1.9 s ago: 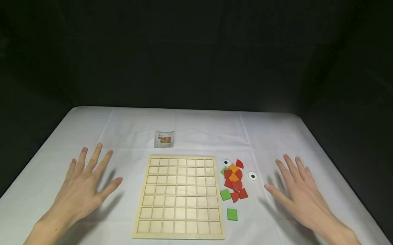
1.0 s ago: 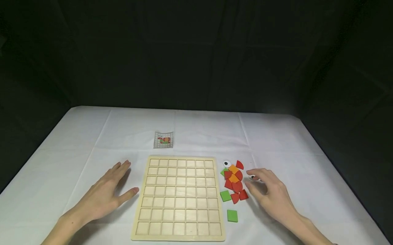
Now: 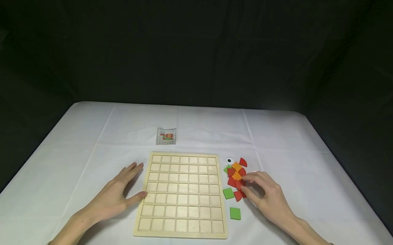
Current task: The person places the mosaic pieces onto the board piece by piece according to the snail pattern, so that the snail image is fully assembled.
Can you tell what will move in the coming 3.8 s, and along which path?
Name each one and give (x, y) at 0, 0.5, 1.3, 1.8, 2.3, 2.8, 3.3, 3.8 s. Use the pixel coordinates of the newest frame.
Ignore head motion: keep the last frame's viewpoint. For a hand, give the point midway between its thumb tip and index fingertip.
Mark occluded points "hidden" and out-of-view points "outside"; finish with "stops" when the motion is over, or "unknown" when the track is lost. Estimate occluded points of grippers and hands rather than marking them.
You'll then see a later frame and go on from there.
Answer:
right hand: (246, 182) (244, 184) (243, 184) (242, 183) (241, 182) (239, 183) (238, 184) unknown

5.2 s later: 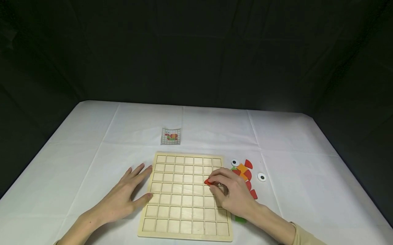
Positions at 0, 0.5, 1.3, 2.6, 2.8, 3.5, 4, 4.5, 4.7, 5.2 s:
red quarter-circle tile: (237, 172) (237, 172) (237, 172) hidden hidden (236, 173) (236, 173) (229, 167) stops
right hand: (215, 183) (215, 182) (214, 182) (227, 179) (237, 176) (242, 172) (241, 173) (242, 173) (240, 172) (233, 168)

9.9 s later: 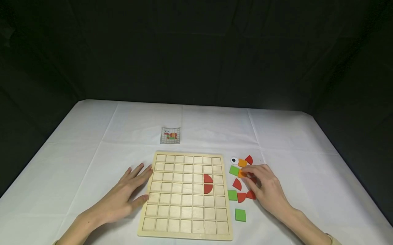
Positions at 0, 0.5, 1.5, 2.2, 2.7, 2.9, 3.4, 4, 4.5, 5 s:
orange square tile: (242, 173) (236, 177) (213, 183) (207, 182) (201, 178) stops
right hand: (247, 173) (241, 176) (218, 184) (213, 181) (207, 178) (205, 178) (207, 179) (241, 168) (248, 164) (249, 164)

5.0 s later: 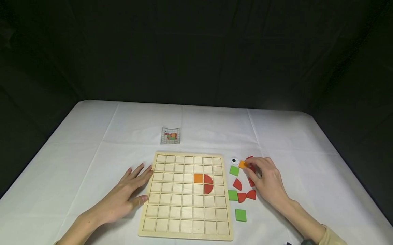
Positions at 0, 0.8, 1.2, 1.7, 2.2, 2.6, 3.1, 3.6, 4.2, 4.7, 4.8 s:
orange square tile: (244, 165) (231, 172) (217, 181) (207, 184) (202, 187) (199, 188) stops
right hand: (250, 164) (238, 172) (224, 182) (215, 185) (210, 187) (207, 188) (208, 188) (235, 174) (256, 167) stops

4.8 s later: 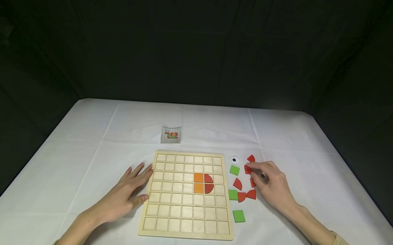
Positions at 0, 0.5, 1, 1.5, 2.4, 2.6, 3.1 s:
red quarter-circle tile: (248, 169) (247, 168) (247, 168) (223, 176) (196, 179) (192, 179) (189, 178)
right hand: (255, 168) (253, 167) (251, 166) (229, 176) (204, 177) (200, 176) (198, 175)

